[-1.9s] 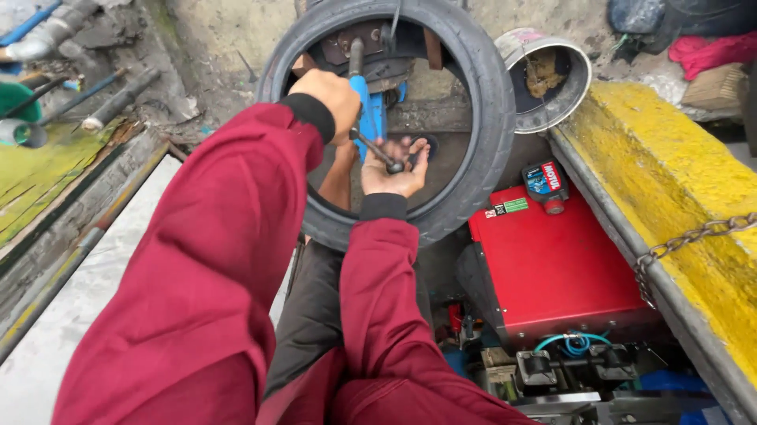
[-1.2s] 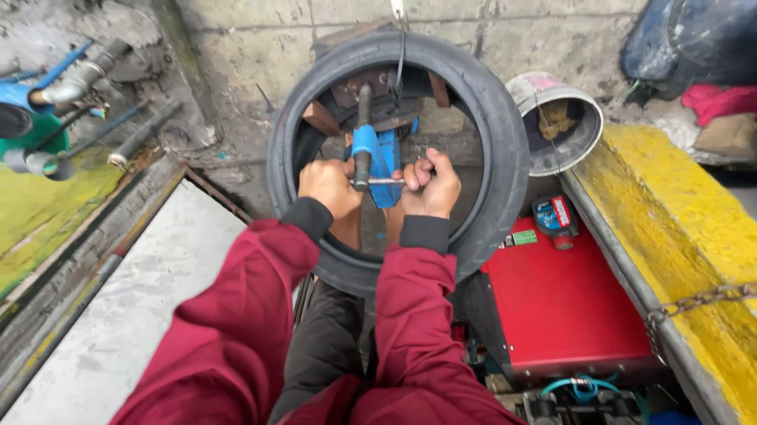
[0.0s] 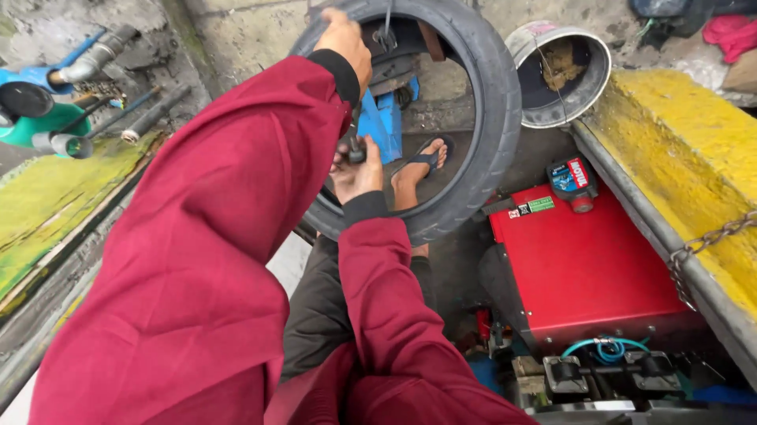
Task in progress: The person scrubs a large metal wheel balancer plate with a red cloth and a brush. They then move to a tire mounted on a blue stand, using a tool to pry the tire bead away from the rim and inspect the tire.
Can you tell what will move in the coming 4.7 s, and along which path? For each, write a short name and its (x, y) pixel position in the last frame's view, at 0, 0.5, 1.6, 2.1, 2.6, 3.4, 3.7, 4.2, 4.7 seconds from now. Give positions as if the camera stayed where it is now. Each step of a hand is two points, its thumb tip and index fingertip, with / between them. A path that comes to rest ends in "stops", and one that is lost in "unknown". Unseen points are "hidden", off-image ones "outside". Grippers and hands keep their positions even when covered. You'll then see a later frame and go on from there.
blue screw press with T-handle: (373, 124) (383, 113) (371, 113) (370, 102) (374, 81) (361, 107) (364, 104) (366, 106) (357, 101)
left hand: (360, 86)/(352, 72) (347, 93)/(348, 88) (365, 137)/(355, 142) (361, 80)/(345, 95) (377, 138)/(377, 141) (339, 116)/(325, 120) (358, 125)/(356, 124) (385, 167)/(383, 163) (341, 121)/(315, 111)
right hand: (366, 140)/(360, 146) (401, 143)/(387, 153) (432, 138)/(439, 142) (430, 120)/(419, 134) (308, 95)/(314, 95) (406, 118)/(388, 129) (434, 72)/(405, 81) (279, 130)/(292, 110) (390, 114)/(377, 123)

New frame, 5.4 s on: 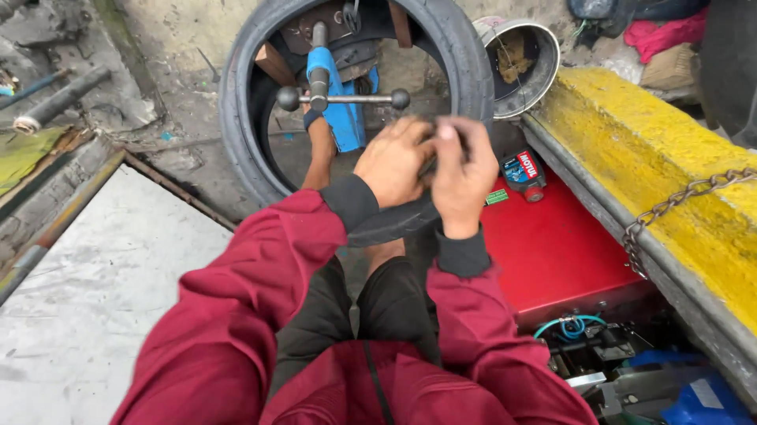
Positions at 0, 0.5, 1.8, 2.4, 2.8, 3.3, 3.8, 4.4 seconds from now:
blue screw press with T-handle: (329, 89) hidden (348, 109) (335, 101) (334, 98) (333, 93) (334, 84) (328, 95)
right hand: (439, 129)/(432, 123) (460, 173)/(455, 169) (462, 174)/(482, 161) (464, 178)/(478, 163) (463, 179)/(478, 164) (458, 170)/(479, 161) (417, 176)/(476, 167) (416, 167)/(462, 163)

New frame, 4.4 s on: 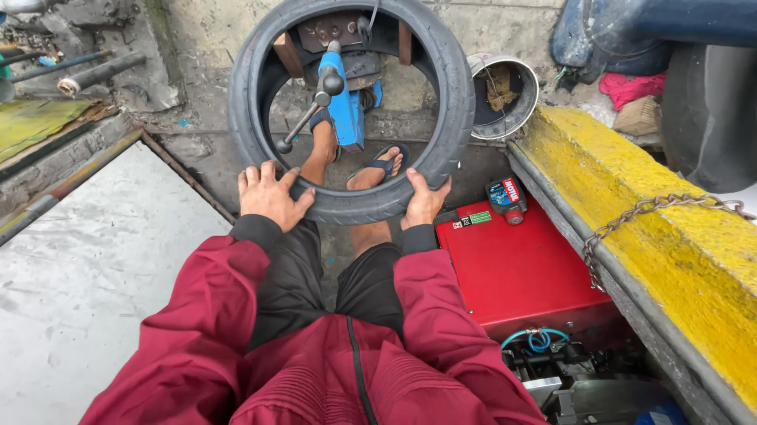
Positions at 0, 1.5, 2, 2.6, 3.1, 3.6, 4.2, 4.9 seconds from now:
black motorcycle tire: (351, 106) (346, 90) (337, 93) (342, 85) (341, 86) (341, 73) (192, 129) (271, 208)
rusty metal heating plate: (331, 32) (332, 12) (397, 23) (517, 180) (456, 198) (450, 196) (451, 202) (372, 44)
left hand: (309, 191)/(294, 168) (243, 135)/(222, 148) (244, 125)/(221, 144) (235, 106)/(214, 133) (241, 112)/(216, 136) (246, 100)/(207, 121) (120, 254)/(163, 233) (229, 270)/(246, 265)
right hand: (404, 164)/(446, 168) (362, 12)/(377, 17) (447, 59)/(456, 49) (536, 216)/(542, 211) (475, 229)/(479, 223) (463, 229)/(466, 223) (458, 226)/(467, 223) (395, 56)/(403, 53)

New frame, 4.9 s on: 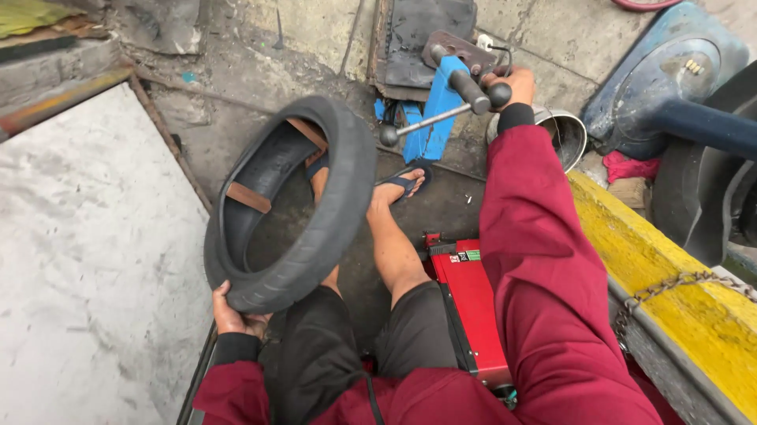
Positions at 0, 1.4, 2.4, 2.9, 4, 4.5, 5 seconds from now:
black motorcycle tire: (291, 205) (226, 115) (226, 101) (233, 102) (237, 104) (236, 99) (242, 97)
blue screw press with T-handle: (440, 104) (435, 95) (436, 89) (440, 95) (436, 102) (439, 94) (446, 94)
rusty metal heating plate: (459, 54) (429, 33) stops
left hand: (228, 278)/(244, 272) (191, 140)/(109, 141) (229, 136)/(134, 114) (234, 133)/(140, 112) (246, 132)/(153, 111) (247, 132)/(153, 110) (250, 136)/(159, 112)
right hand: (486, 75)/(492, 74) (447, 144)/(465, 90) (433, 153)/(451, 141) (439, 161)/(433, 142) (454, 140)/(439, 103) (479, 113)/(488, 89) (480, 138)/(482, 122)

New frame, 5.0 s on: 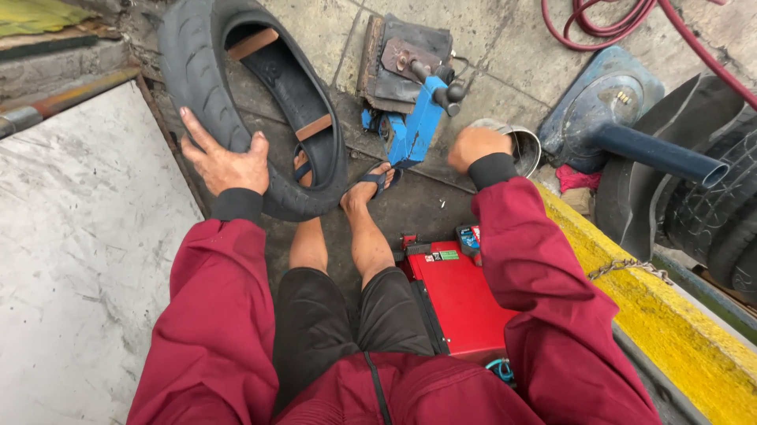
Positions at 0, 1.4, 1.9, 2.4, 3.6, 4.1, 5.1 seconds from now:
black motorcycle tire: (253, 106) (272, 98) (286, 94) (321, 125) (393, 220) stops
blue screw press with T-handle: (423, 112) (425, 110) (440, 105) stops
left hand: (257, 140)/(182, 115) (270, 132)/(197, 108) (299, 121)/(216, 80) (404, 200)/(359, 148) (411, 280)/(390, 256) (450, 155)/(449, 153) (490, 166)/(470, 163)
right hand: (451, 149)/(452, 137) (437, 96)/(444, 112) (437, 154)/(455, 150) (463, 209)/(454, 193) (448, 317)/(458, 293) (442, 315)/(450, 291) (440, 314)/(450, 290)

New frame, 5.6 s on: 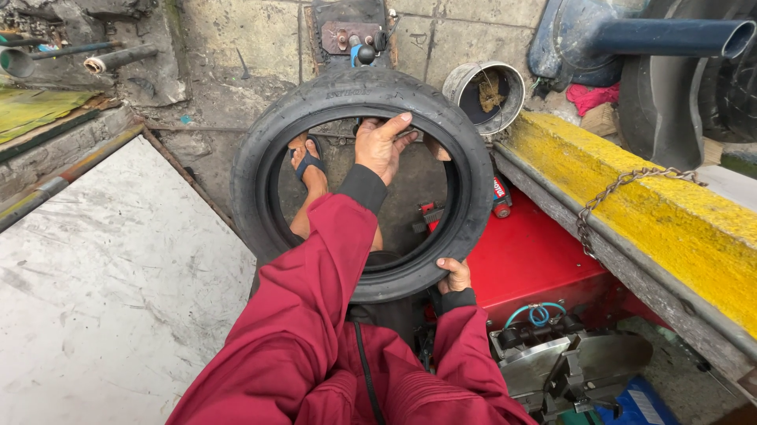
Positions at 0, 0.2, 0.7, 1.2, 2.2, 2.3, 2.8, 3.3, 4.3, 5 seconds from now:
black motorcycle tire: (362, 187) (362, 186) (362, 186) (362, 187) (367, 180) (353, 188) (239, 183) (220, 216) (243, 234) (289, 253)
blue screw press with T-handle: (358, 56) (358, 56) (358, 56) (358, 56) (358, 56) (358, 56) (358, 56) (366, 92) (359, 87) (441, 45)
rusty metal heating plate: (349, 39) (349, 39) (349, 39) (349, 39) (349, 39) (349, 39) (349, 39) (349, 39) (349, 39) outside
left hand: (411, 116)/(397, 112) (396, 115)/(383, 117) (393, 118)/(381, 125) (392, 120)/(382, 125) (385, 316)/(367, 285) (373, 327)/(353, 292) (219, 236)/(236, 240) (199, 257)/(229, 251) (229, 261)/(250, 267) (276, 283)/(279, 294)
right hand: (438, 263)/(445, 239) (438, 262)/(445, 239) (437, 262)/(444, 238) (437, 262)/(443, 239) (421, 284)/(458, 246) (411, 283)/(456, 244) (401, 174)/(410, 157) (351, 146)/(370, 144) (360, 50)/(369, 56) (486, 1)/(483, 5)

